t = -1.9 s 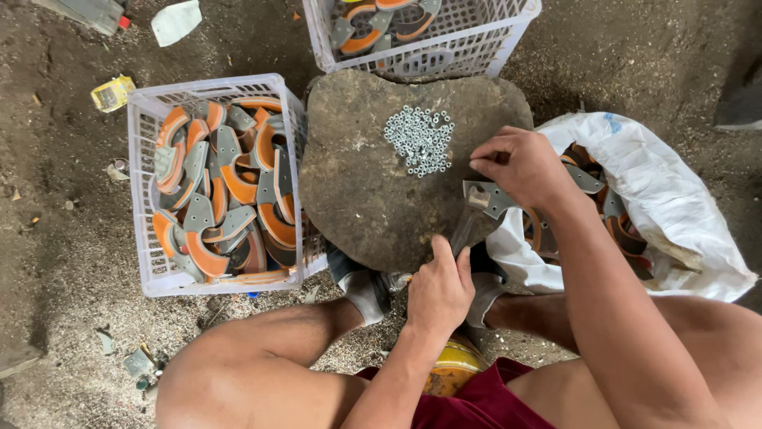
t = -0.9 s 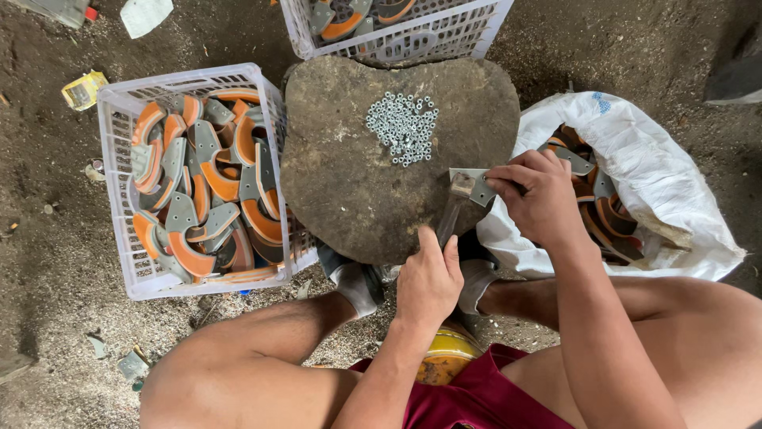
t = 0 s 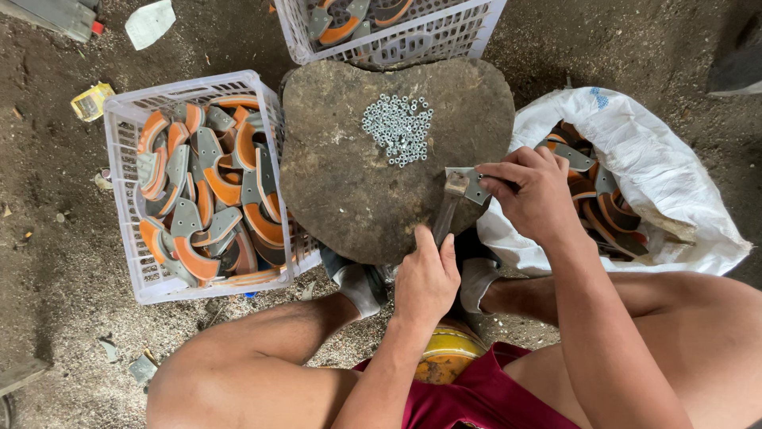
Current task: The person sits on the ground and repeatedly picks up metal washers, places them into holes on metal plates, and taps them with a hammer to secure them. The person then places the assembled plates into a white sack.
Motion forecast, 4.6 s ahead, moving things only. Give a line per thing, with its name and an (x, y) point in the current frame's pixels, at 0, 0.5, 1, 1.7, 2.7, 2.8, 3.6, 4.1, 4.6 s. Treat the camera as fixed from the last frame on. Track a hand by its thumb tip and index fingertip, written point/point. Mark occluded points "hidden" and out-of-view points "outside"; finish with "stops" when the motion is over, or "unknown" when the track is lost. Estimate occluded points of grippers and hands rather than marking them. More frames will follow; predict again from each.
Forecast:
hammer: (449, 206) (449, 205) (448, 204) (496, 190) (501, 185) (505, 220) (452, 207) stops
small metal washer: hidden hidden hidden hidden hidden hidden hidden (426, 116) (448, 146)
left hand: (451, 238)/(429, 237) (451, 237)/(428, 238) (450, 239)/(428, 235) (484, 232)/(462, 224) (487, 236)/(467, 219) (494, 254)/(474, 226) (451, 240)/(428, 236) (447, 242)/(426, 243) (449, 242)/(424, 236)
right hand: (483, 185)/(481, 173) (485, 185)/(481, 175) (492, 184)/(493, 155) (515, 190)/(520, 183) (517, 184)/(519, 178) (517, 185)/(520, 175) (510, 173)/(516, 165) (439, 117)/(432, 111) (491, 175)/(488, 169)

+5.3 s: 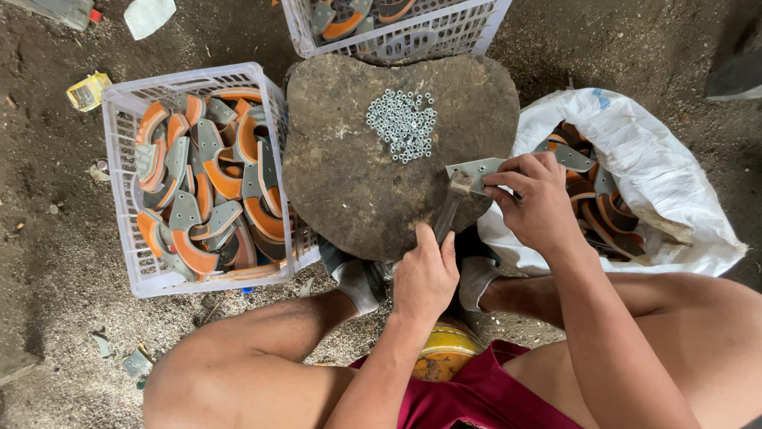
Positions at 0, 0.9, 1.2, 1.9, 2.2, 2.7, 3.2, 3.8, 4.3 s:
hammer: (450, 205) (448, 204) (447, 201) (490, 196) (480, 179) (476, 186) (467, 204) stops
grey metal plate with curved handle: (485, 173) (490, 172) (496, 165) (492, 159) (509, 157) (507, 155) (498, 171) (470, 172) (470, 172)
small metal washer: hidden hidden hidden hidden hidden hidden hidden (430, 116) (457, 143)
left hand: (452, 236)/(426, 228) (451, 236)/(428, 233) (452, 234)/(435, 237) (484, 224)/(465, 222) (476, 225)/(458, 217) (473, 227)/(448, 218) (465, 237)/(444, 237) (462, 237)/(440, 240) (459, 236)/(438, 237)
right hand: (490, 193)/(486, 181) (510, 180)/(516, 166) (514, 173)/(521, 167) (517, 168)/(524, 158) (514, 166)/(525, 158) (518, 165)/(527, 156) (521, 181)/(527, 168) (437, 120)/(436, 109) (465, 146)/(462, 138)

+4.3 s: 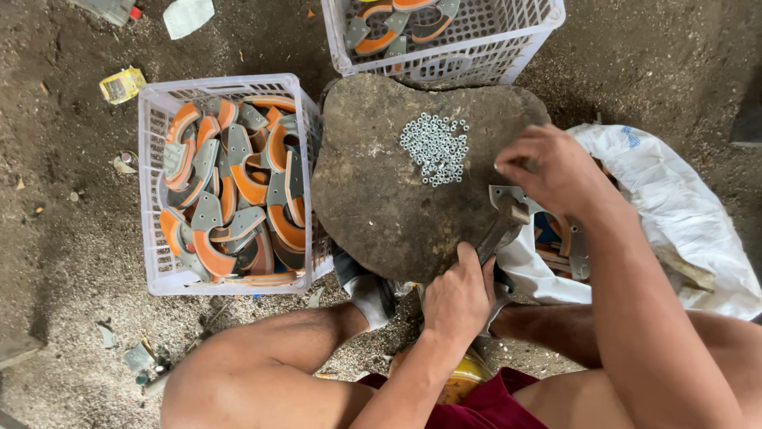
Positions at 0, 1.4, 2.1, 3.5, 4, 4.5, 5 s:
hammer: (500, 229) (490, 227) (490, 220) (519, 223) (515, 215) (460, 260) (459, 258)
grey metal plate with curved handle: (514, 197) (535, 201) (543, 199) (539, 198) (542, 197) (543, 174) (450, 13)
left hand: (490, 259)/(467, 258) (491, 261)/(468, 263) (489, 253)/(466, 251) (520, 262)/(493, 238) (512, 241)/(488, 235) (465, 287)/(448, 288) (463, 284)/(441, 276)
right hand: (504, 170)/(502, 162) (560, 215)/(564, 194) (566, 214)/(570, 194) (568, 209)/(570, 190) (566, 214)/(570, 193) (585, 179)/(574, 178) (602, 185)/(611, 203)

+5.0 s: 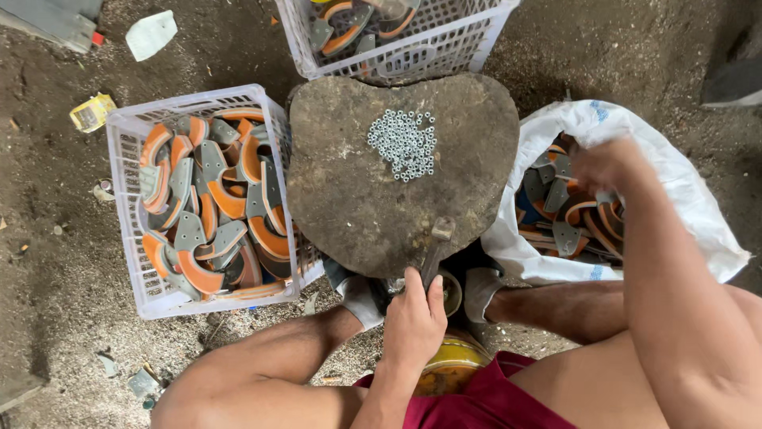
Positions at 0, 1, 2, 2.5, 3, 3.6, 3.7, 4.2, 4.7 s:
hammer: (433, 254) (449, 277) (459, 217) (462, 208) stops
grey metal plate with curved handle: hidden (550, 284) (504, 190) (496, 187) (489, 194) (489, 188) (488, 187) (488, 186) (498, 186)
small metal washer: hidden hidden hidden hidden (433, 138) (492, 181) (490, 180) (487, 180) hidden
left hand: (440, 280)/(418, 274) (505, 335)/(467, 297) (465, 251)/(446, 253) (465, 239)/(441, 236) (463, 238)/(437, 240) (461, 238)/(437, 242) (460, 236)/(436, 239) stops
right hand: (574, 162)/(585, 179) (593, 254)/(576, 252) (521, 185)/(527, 181) (512, 180)/(522, 178) (439, 141)/(439, 129) (502, 190)/(501, 180) (499, 190)/(496, 181) (500, 193)/(493, 180) (518, 193)/(523, 177)

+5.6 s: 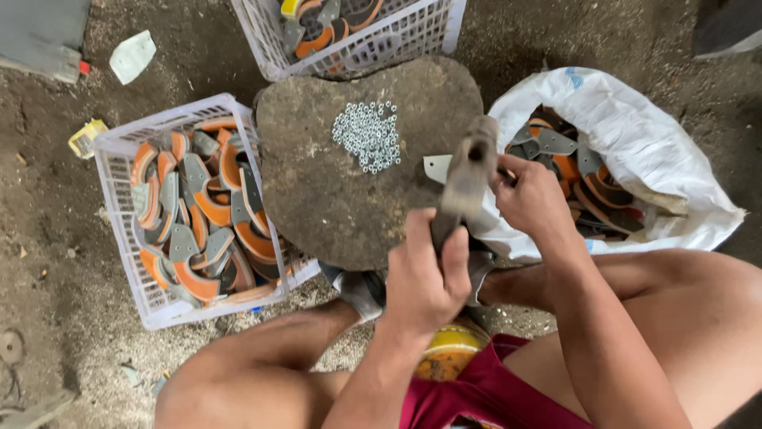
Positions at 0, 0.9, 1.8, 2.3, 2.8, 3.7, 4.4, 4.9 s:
hammer: (460, 187) (431, 193) (420, 200) (416, 199) (416, 197) (417, 198) (428, 203) (433, 205)
grey metal plate with curved handle: (450, 169) (468, 171) (448, 176) (448, 176) (451, 174) (455, 176) (459, 166) (459, 164)
small metal washer: hidden hidden (390, 113) (454, 185) (451, 185) hidden hidden hidden
left hand: (455, 242)/(438, 228) (436, 227)/(421, 227) (423, 228)/(407, 236) (421, 227)/(404, 229) (423, 226)/(408, 228) (424, 225)/(409, 230) (429, 234)/(413, 232) (433, 234)/(412, 230)
right hand: (487, 178)/(494, 163) (486, 176)/(494, 165) (395, 114)/(394, 109) (464, 192)/(459, 184) (463, 191)/(453, 184) (467, 193)/(464, 176) (476, 175)/(484, 161) (473, 175)/(483, 162)

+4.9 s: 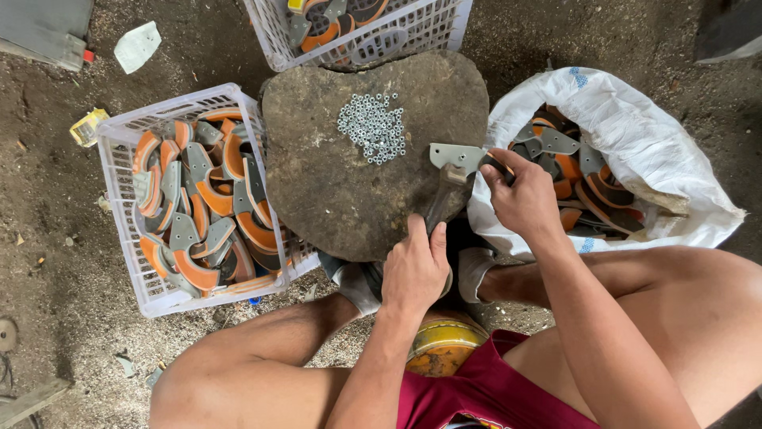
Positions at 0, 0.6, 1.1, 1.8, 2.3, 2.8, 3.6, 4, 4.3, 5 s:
hammer: (443, 197) (439, 195) (440, 195) (440, 196) (439, 194) (440, 193) (456, 198) (462, 205) (438, 181) (439, 202)
left hand: (442, 226)/(421, 221) (441, 223)/(419, 221) (441, 224)/(420, 221) (441, 224)/(419, 219) (441, 225)/(418, 221) (441, 231)/(426, 224) (454, 224)/(433, 221) (459, 226)/(439, 217) (441, 220)/(422, 211) (438, 231)/(419, 235)
right hand: (484, 168)/(493, 156) (468, 186)/(465, 173) (468, 184)/(467, 169) (468, 183)/(468, 169) (485, 170)/(496, 153) (489, 173)/(494, 170) (489, 171)/(493, 170) (488, 171)/(494, 164) (491, 172)/(496, 170) (464, 133)/(468, 122)

